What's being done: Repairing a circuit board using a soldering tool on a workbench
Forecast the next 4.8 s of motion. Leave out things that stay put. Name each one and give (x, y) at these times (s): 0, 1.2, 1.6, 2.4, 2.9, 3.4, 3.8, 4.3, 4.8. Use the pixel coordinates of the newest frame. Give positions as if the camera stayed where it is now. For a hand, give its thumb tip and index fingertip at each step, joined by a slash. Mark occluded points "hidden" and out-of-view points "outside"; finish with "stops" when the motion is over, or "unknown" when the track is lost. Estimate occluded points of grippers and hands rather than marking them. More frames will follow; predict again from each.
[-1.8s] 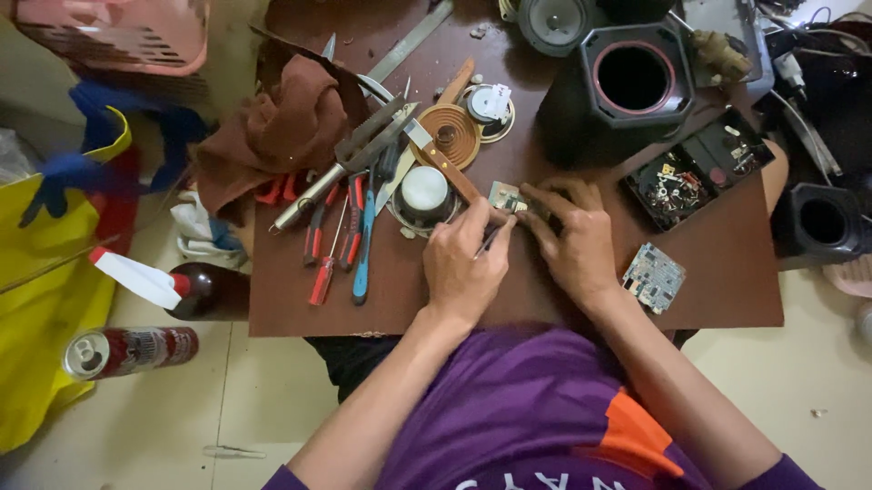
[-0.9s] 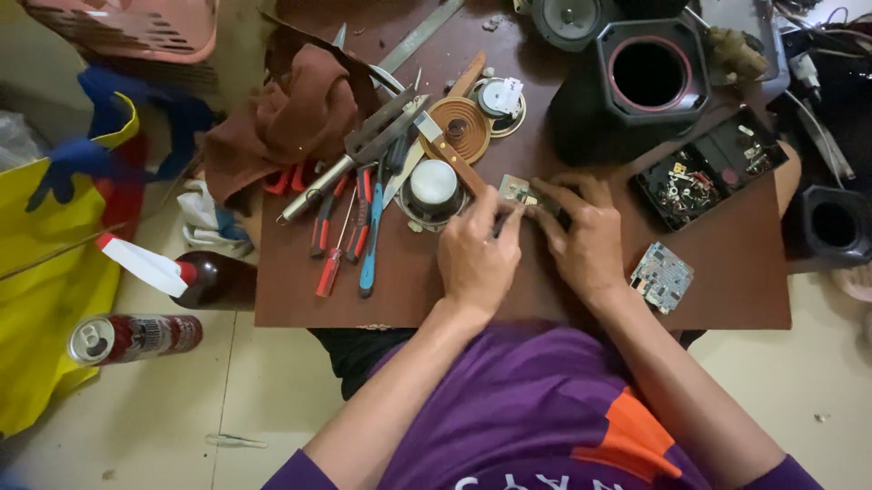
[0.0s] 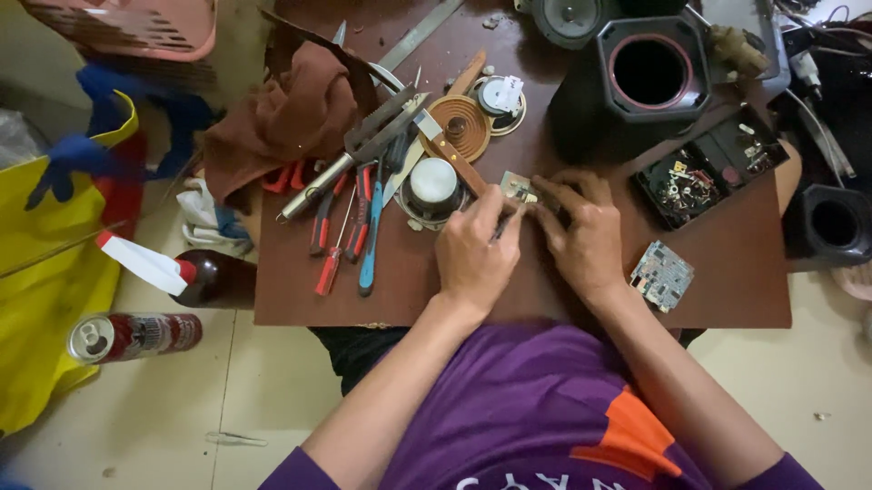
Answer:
thin dark metal hand tool: (501, 223) (492, 194) (485, 176) (493, 161) (497, 170) (501, 176) stops
left hand: (522, 212)/(511, 216) (518, 194)/(511, 191) (520, 182)/(511, 184) (518, 175)/(500, 189) (521, 180)/(511, 177) (523, 180)/(516, 179) (524, 182)/(516, 185) stops

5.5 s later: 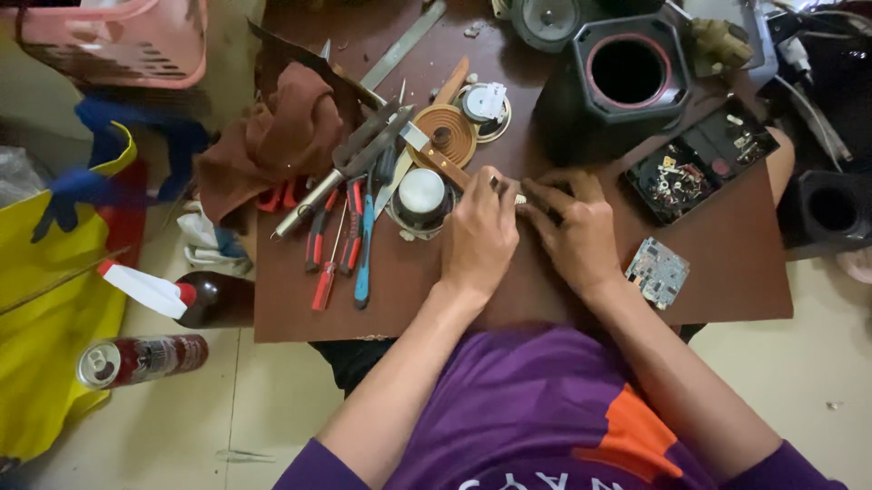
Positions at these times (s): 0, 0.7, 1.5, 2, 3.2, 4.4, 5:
thin dark metal hand tool: (496, 184) (474, 190) (495, 214) (504, 224) (499, 230) (508, 230) (513, 236)
left hand: (514, 186)/(507, 188) (504, 184)/(492, 187) (517, 203)/(516, 196) (515, 217)/(510, 212) (512, 224)/(508, 220) (519, 226)/(513, 220) (516, 218)/(517, 214)
right hand: (519, 211)/(525, 185) (512, 225)/(540, 189) (523, 228)/(540, 189) (515, 224)/(542, 201) (514, 223)/(539, 206) (519, 226)/(542, 207) (520, 225)/(536, 201)

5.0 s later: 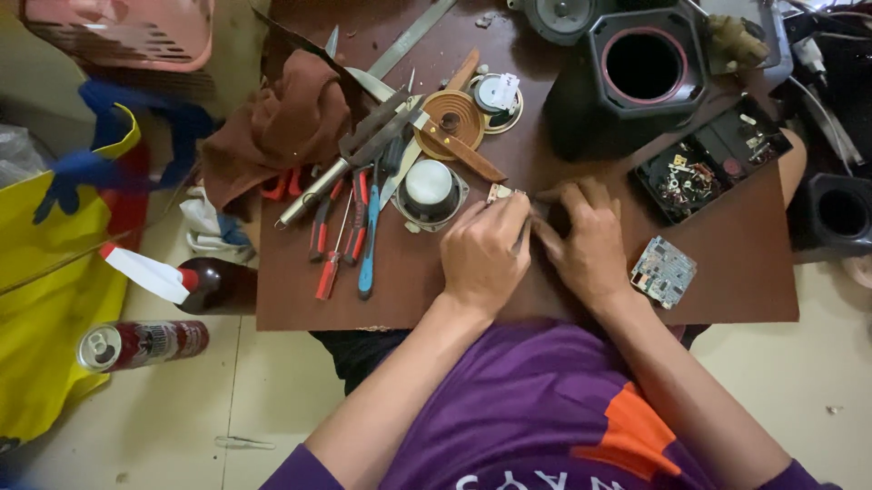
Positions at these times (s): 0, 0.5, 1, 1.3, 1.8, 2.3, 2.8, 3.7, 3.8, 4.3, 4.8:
thin dark metal hand tool: (522, 235) (518, 230) (514, 229) (517, 221) (520, 226) (505, 220) (511, 227) (513, 228) (518, 221) stops

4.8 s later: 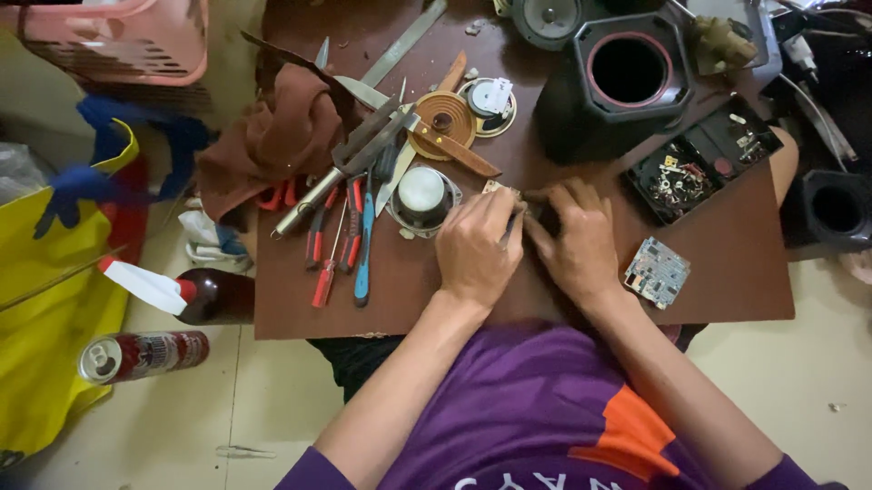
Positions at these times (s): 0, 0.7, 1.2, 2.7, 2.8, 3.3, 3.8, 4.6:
thin dark metal hand tool: (511, 225) (503, 226) (511, 222) (514, 214) (515, 213) (512, 213) (516, 214) (529, 234)

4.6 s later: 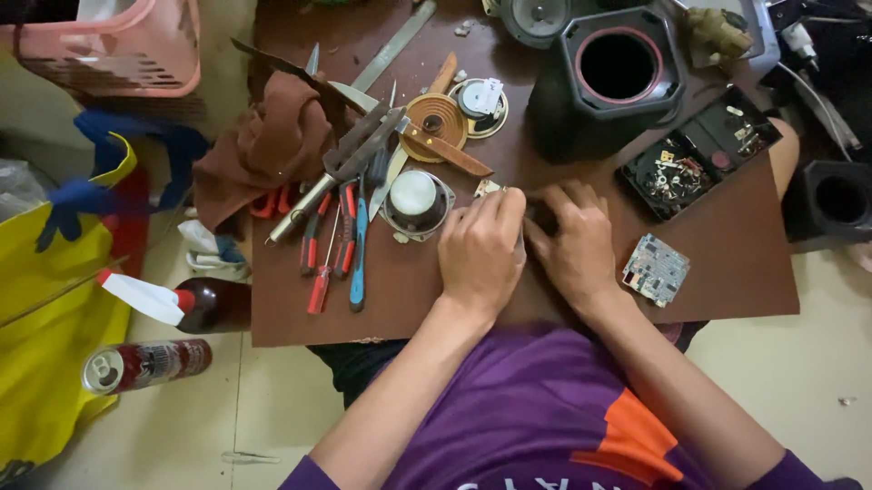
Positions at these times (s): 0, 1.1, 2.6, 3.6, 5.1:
thin dark metal hand tool: (520, 238) (518, 225) (512, 222) (500, 220) (480, 232)
left hand: (517, 212)/(518, 211) (519, 213)/(513, 208) (519, 212)/(512, 207) (518, 208)/(510, 208) (496, 215)/(494, 219)

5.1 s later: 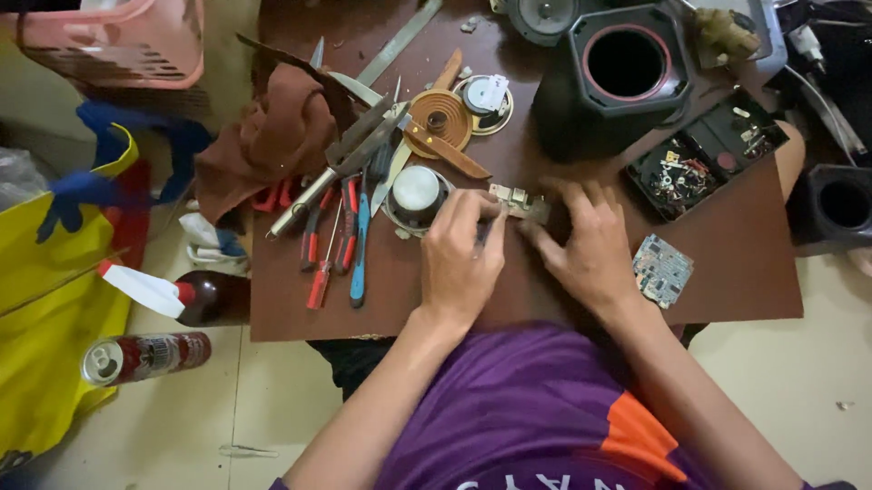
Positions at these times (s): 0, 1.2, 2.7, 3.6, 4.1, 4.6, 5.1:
thin dark metal hand tool: (484, 229) (502, 217) (512, 228) (513, 230) (516, 224) (514, 221) (508, 215)
left hand: (501, 212)/(498, 216) (509, 212)/(507, 202) (512, 205)/(512, 208) (516, 209)/(518, 204) (520, 205)/(521, 202) (520, 201)/(517, 199) (519, 201)/(513, 193)
right hand: (524, 229)/(545, 188) (518, 217)/(519, 188) (521, 218)/(524, 192) stops

